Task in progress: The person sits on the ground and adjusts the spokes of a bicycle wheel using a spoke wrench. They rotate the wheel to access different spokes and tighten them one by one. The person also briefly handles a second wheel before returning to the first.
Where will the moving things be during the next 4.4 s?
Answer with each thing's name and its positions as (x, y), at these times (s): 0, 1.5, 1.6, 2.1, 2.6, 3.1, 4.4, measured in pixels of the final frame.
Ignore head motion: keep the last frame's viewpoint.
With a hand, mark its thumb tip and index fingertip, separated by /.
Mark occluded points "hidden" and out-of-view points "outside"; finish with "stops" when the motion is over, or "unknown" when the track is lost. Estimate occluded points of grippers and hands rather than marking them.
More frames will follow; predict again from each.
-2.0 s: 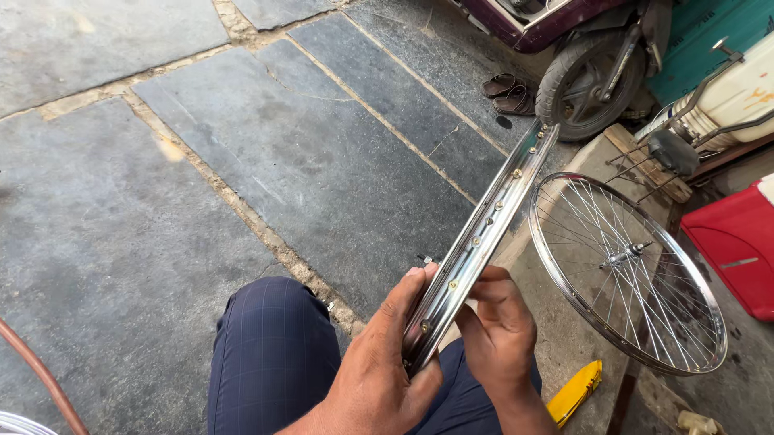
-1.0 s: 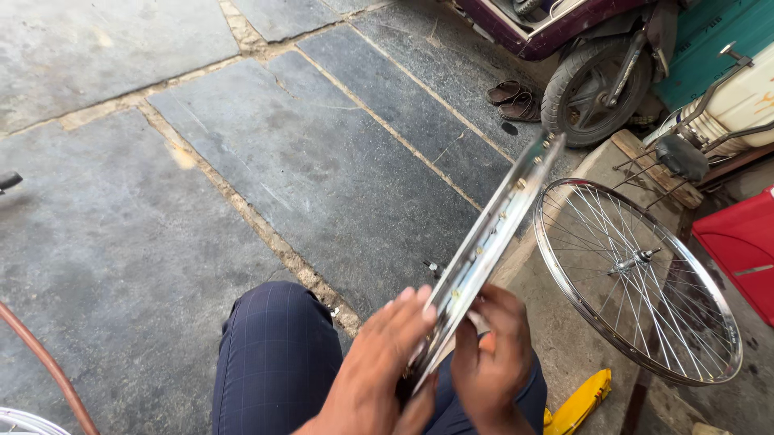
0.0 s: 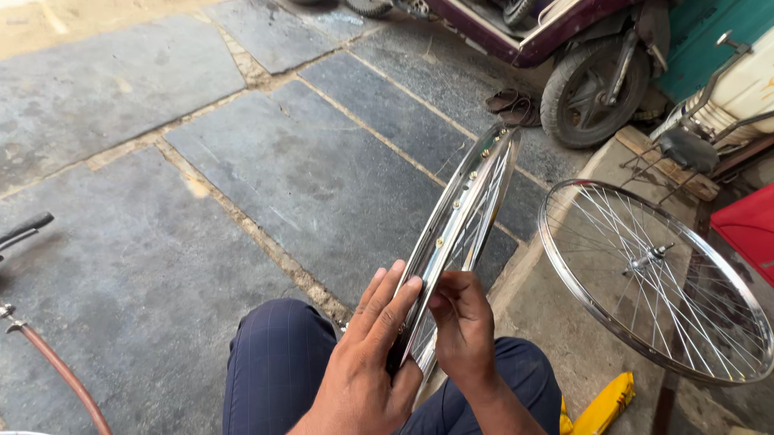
small metal spoke wrench: hidden (443, 304) (443, 304) (442, 306) (441, 308) hidden (428, 309)
left hand: (401, 362)/(414, 280) (416, 357)/(419, 294) (416, 357)/(420, 295) (411, 362)/(422, 292) (413, 359)/(420, 295) (407, 359)/(421, 295) (407, 364)/(394, 293)
right hand: (439, 291)/(433, 279) (422, 295)/(447, 264) (411, 292)/(410, 270) (404, 298)/(404, 277) (421, 299)/(445, 267) (440, 284)/(438, 264) (399, 304)/(402, 285)

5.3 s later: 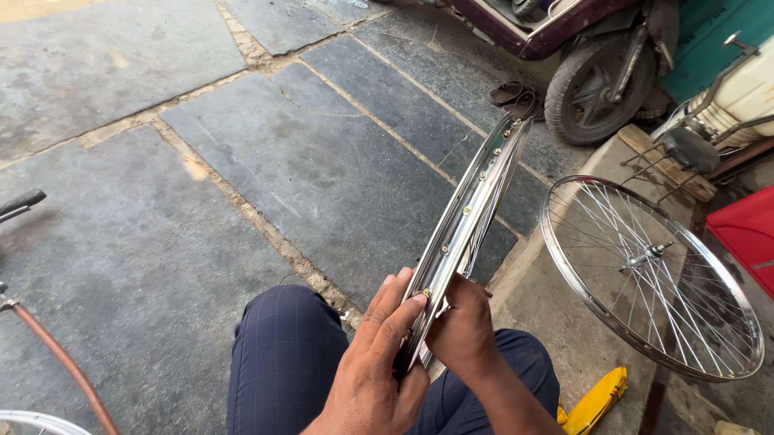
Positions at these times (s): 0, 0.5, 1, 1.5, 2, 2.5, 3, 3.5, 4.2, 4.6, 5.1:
small metal spoke wrench: (444, 311) (449, 316) (454, 316) (461, 313) (455, 324) (448, 335) (449, 304) hidden hidden hidden hidden
left hand: (408, 366)/(420, 296) (410, 365)/(430, 303) (415, 372)/(434, 305) (417, 368)/(436, 302) (423, 374)/(442, 306) (407, 382)/(411, 332) (410, 355)/(421, 278) (398, 353)/(413, 272) (411, 347)/(419, 285) stops
right hand: (418, 297)/(417, 280) (431, 325)/(432, 288) (440, 321)/(445, 289) (441, 316)/(451, 290) (456, 317)/(460, 289) (426, 322)/(436, 313) (428, 294)/(455, 270) (417, 287)/(444, 254) (411, 296)/(414, 263) (409, 286)/(408, 268) (411, 289)/(408, 266)

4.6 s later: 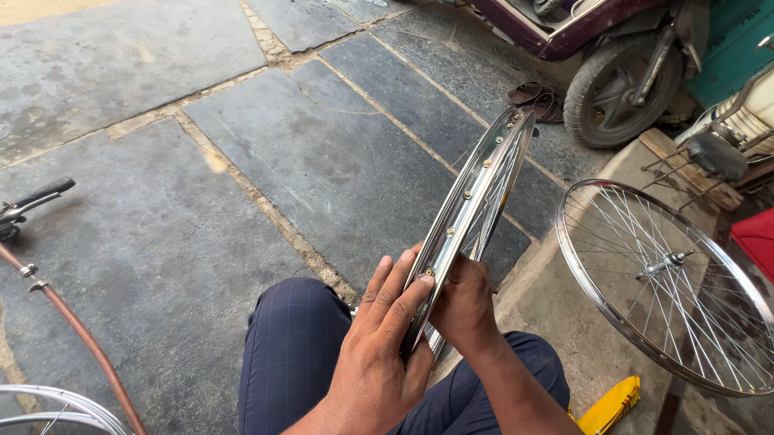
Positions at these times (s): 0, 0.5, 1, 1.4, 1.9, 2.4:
right hand: (416, 279)/(417, 261) (419, 281)/(417, 259) (414, 293)/(418, 260) (422, 279)/(419, 262) (418, 285)/(420, 260) (425, 298)/(427, 262)

